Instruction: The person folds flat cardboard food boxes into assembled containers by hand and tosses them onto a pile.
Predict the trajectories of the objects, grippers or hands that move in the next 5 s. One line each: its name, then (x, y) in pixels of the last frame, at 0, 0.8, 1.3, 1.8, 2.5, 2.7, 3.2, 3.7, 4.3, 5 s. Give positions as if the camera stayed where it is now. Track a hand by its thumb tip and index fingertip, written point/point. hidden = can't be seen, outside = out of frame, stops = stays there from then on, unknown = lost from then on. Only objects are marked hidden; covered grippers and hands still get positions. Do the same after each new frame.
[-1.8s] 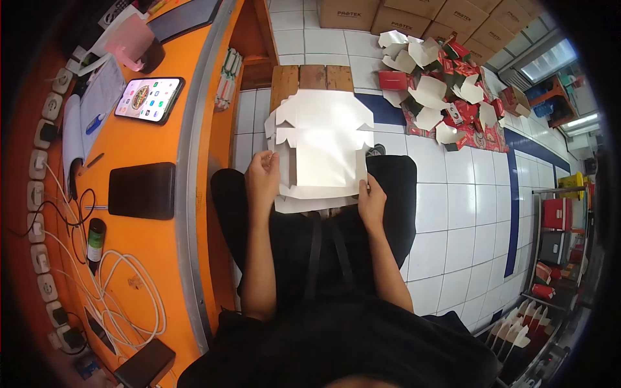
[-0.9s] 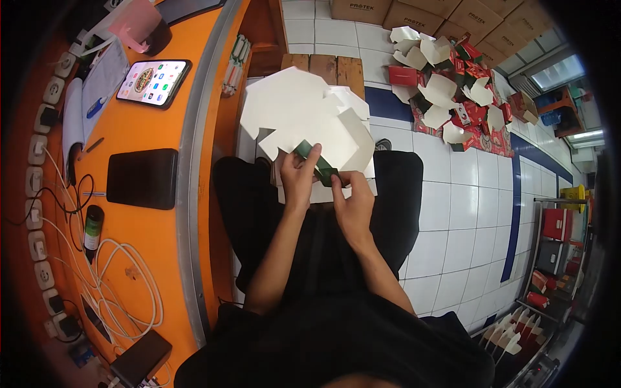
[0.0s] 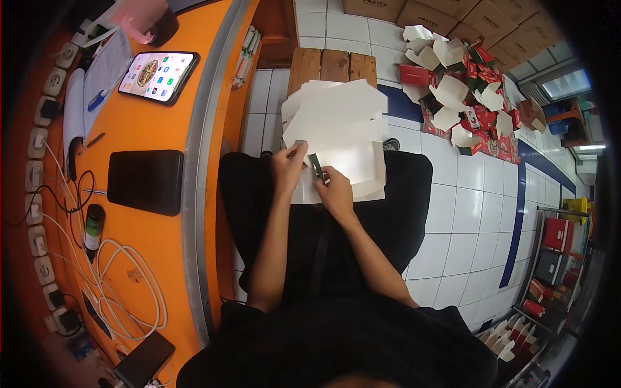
white and red cardboard food box: (340, 139) (343, 152) (330, 150) (324, 151) (323, 160) (324, 154) (483, 38) (483, 56) stops
white and red cardboard food box: hidden (344, 98) (344, 98) (344, 98) (344, 98) (344, 98) (344, 98) (333, 141) stops
left hand: (306, 144)/(304, 148) (312, 157)/(308, 158) (310, 158)/(300, 170) (359, 157)/(353, 161) (310, 197)/(303, 190) (306, 187)/(303, 185) (294, 169)/(273, 153) (309, 172)/(299, 150) (328, 189)/(314, 163) (355, 153)/(354, 156)
right hand: (319, 180)/(321, 170) (313, 172)/(314, 158) (371, 131)/(373, 133) (369, 146)/(371, 152) (354, 194)/(360, 186) (352, 186)/(356, 185) (451, 97)/(476, 81) (364, 171)/(381, 151) (349, 184)/(357, 160) (372, 190)/(381, 165)

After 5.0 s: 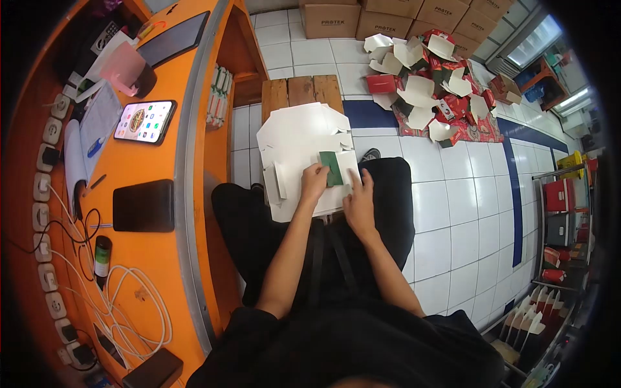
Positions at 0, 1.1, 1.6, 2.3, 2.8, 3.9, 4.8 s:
white and red cardboard food box: (306, 160) (304, 149) (286, 140) (308, 153) (320, 164) (300, 164) (302, 166)
left hand: (330, 166)/(331, 170) (282, 165)/(281, 167) (297, 160)/(294, 160) (275, 156)/(282, 162) (300, 180)/(297, 182) (330, 162)/(329, 168) (288, 205)/(287, 208)
right hand: (350, 196)/(353, 171) (355, 181)/(354, 171) (322, 196)/(318, 180) (311, 198)/(315, 191) (303, 190)/(305, 179) (334, 152)/(338, 155) (333, 192)/(338, 191)

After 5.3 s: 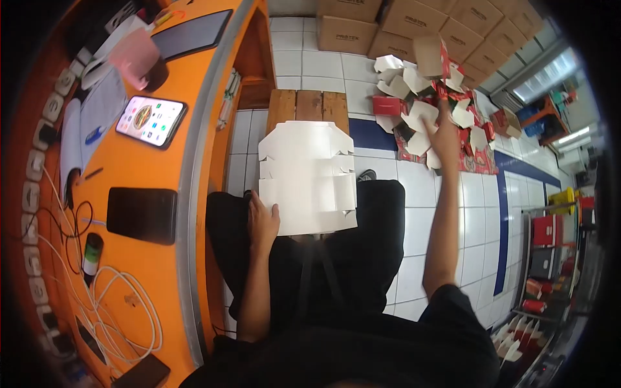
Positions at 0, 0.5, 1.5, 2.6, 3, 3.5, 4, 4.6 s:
white and red cardboard food box: (433, 58) (407, 68) stops
white and red cardboard food box: (308, 178) (308, 178) (308, 178) (310, 171) (301, 171) (311, 163) (310, 171) (317, 177)
left hand: (273, 205)/(251, 188) (284, 205)/(276, 188) (331, 189)/(327, 191) (280, 179)/(279, 182) (298, 183)/(293, 181) (317, 188)/(310, 182) (280, 172)/(282, 178) (288, 191)/(286, 195)
right hand: (420, 118)/(441, 99) (339, 205)/(354, 187) (334, 215)/(342, 196) (356, 205)/(355, 193) (352, 204)/(362, 189) (320, 210)/(326, 210) (304, 216)/(307, 209) (330, 187)/(339, 172)

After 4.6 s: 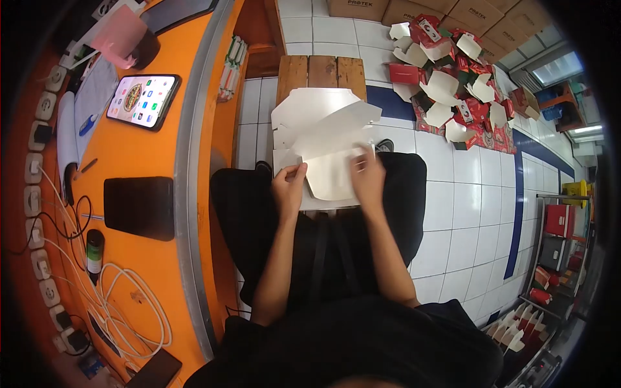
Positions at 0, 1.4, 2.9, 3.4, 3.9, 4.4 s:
white and red cardboard food box: (335, 150) (310, 170) hidden (473, 53) stops
white and red cardboard food box: (303, 112) (303, 112) (325, 149) (322, 146) (325, 148) (323, 140)
left hand: (303, 164)/(300, 168) (340, 165)/(342, 168) (298, 179)/(273, 167) (302, 190)/(306, 164) (342, 163)/(335, 157) (351, 162)/(353, 156)
right hand: (349, 160)/(358, 143) (344, 169)/(350, 169) (357, 177)/(380, 163) (341, 188)/(352, 163) (346, 188)/(356, 166) (367, 183)/(369, 175)

